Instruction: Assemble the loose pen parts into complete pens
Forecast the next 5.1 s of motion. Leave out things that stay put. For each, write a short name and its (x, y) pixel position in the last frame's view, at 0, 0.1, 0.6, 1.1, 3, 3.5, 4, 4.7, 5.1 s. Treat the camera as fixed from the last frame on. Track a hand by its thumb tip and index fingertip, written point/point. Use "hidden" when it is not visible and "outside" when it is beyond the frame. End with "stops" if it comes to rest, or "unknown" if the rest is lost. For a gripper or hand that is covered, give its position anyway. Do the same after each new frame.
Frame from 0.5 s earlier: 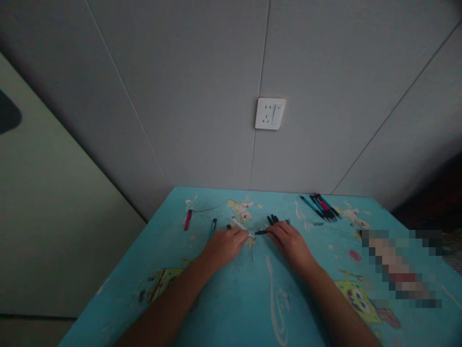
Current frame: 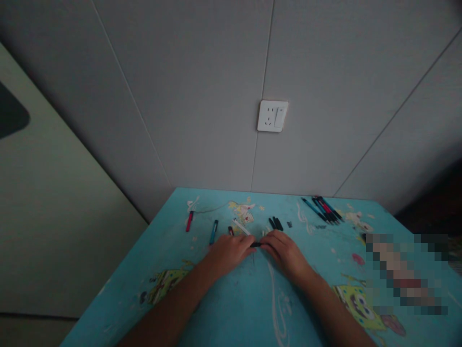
white pen with black grip: (256, 245) (256, 244) (254, 238) (253, 237) (247, 241) (247, 241) (247, 240) (255, 241) (254, 246)
left hand: (253, 251)/(252, 244) (254, 250)/(252, 245) (250, 242)/(249, 242) (251, 243)/(251, 236) unknown
right hand: (265, 247)/(259, 244) (265, 246)/(259, 244) (270, 236)/(265, 231) (269, 236)/(264, 232) (252, 248)/(252, 249) (252, 247)/(251, 243) (260, 246)/(254, 238) (265, 243)/(262, 247) (266, 244)/(270, 263)

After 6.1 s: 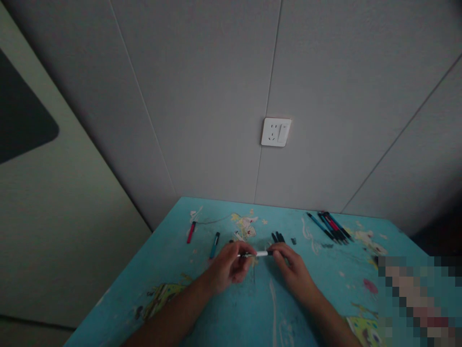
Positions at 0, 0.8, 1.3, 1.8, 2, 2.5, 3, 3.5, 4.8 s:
white pen with black grip: (260, 254) (286, 246) (293, 249) (299, 250) (302, 250) (298, 255) (297, 257) (296, 260) (340, 219)
left hand: (236, 245)/(253, 254) (245, 251)/(246, 260) (249, 265)/(247, 271) (249, 266)/(250, 269) (250, 266)/(249, 270) (249, 268)/(249, 271) (249, 268)/(249, 272) (250, 269)/(250, 273) (247, 266)/(248, 268)
right hand: (276, 253)/(269, 253) (294, 242)/(276, 247) (302, 239)/(290, 237) (314, 239)/(301, 249) (317, 240)/(307, 255) (316, 242)/(309, 263) (315, 243)/(309, 265) (312, 245)/(305, 267) (336, 218)/(339, 216)

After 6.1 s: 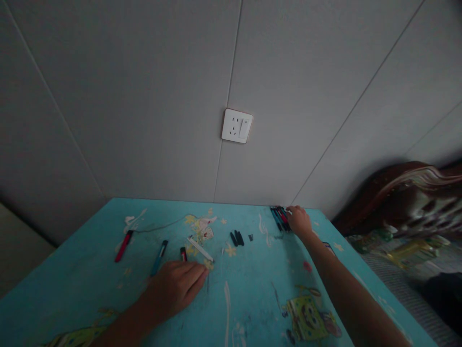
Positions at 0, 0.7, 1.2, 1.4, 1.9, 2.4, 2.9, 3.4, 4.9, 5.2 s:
white pen with black grip: (289, 213) (294, 216) hidden hidden hidden hidden hidden hidden (296, 221) (296, 221)
left hand: (203, 275)/(202, 278) (203, 276)/(202, 279) (203, 276)/(201, 280) (203, 275)/(202, 279) (202, 275)/(202, 278) (203, 274)/(202, 279) (204, 276)/(203, 278) (204, 276)/(202, 279) (183, 249)/(180, 245) (187, 255)/(183, 254)
right hand: (287, 213)/(287, 210) (290, 217)/(291, 216) (276, 220)/(276, 208) (278, 220)/(276, 210) (280, 220)/(282, 209) (284, 219)/(280, 210) (289, 222)/(286, 213) (290, 220)/(287, 212) (213, 271)/(209, 269) (255, 245)/(252, 239)

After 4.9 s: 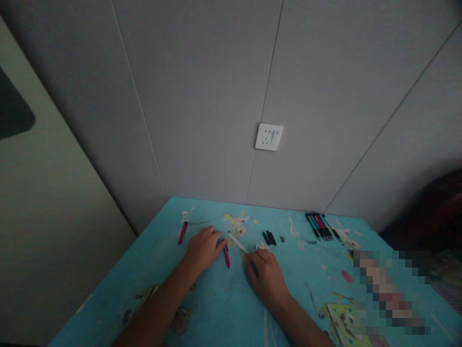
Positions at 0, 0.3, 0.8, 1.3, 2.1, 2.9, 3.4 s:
red pen barrel: (227, 256) (227, 256) (232, 246) (231, 236) (230, 224) (259, 253) (271, 269)
left hand: (225, 240)/(222, 237) (227, 245)/(224, 244) (233, 240)/(233, 233) (233, 240)/(234, 232) (224, 228)/(223, 226) (250, 253)/(247, 255) (261, 274)/(263, 276)
right hand: (250, 262)/(246, 260) (287, 245)/(284, 240) (291, 246)/(286, 240) (304, 242)/(301, 236) (282, 240)/(280, 236) (270, 254)/(267, 251) (280, 276)/(280, 270)

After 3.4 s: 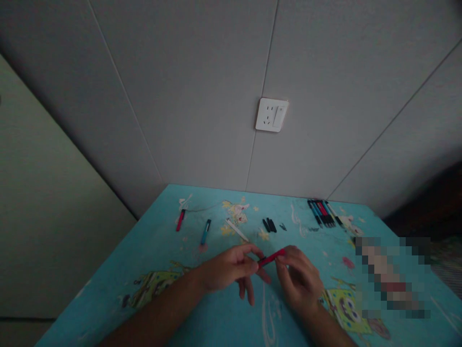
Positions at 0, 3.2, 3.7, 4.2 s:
red pen barrel: (270, 258) (269, 242) (245, 249) (236, 230)
right hand: (280, 265)/(280, 261) (266, 252)/(264, 239) (252, 257)/(249, 245) (258, 236)/(256, 230)

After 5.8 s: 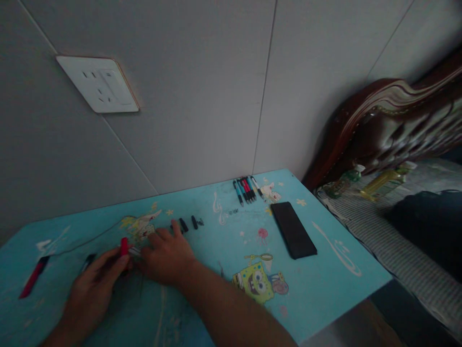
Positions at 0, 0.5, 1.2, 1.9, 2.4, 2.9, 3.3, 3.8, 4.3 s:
red pen barrel: (124, 248) (114, 249) (98, 252) (125, 259) (123, 263) (141, 275) (132, 268) (136, 274) (135, 273)
white ink refill: (135, 253) (134, 258) (132, 252) (129, 260) (131, 262) (127, 268) (124, 273) (127, 279) (123, 279)
right hand: (139, 262)/(149, 253) (145, 260)/(152, 257) (165, 248)/(165, 246) (162, 252)/(164, 249) (164, 252)/(164, 250) (137, 284)/(133, 285) (145, 272)/(140, 265) (146, 272)/(146, 272) (143, 272)/(138, 267)

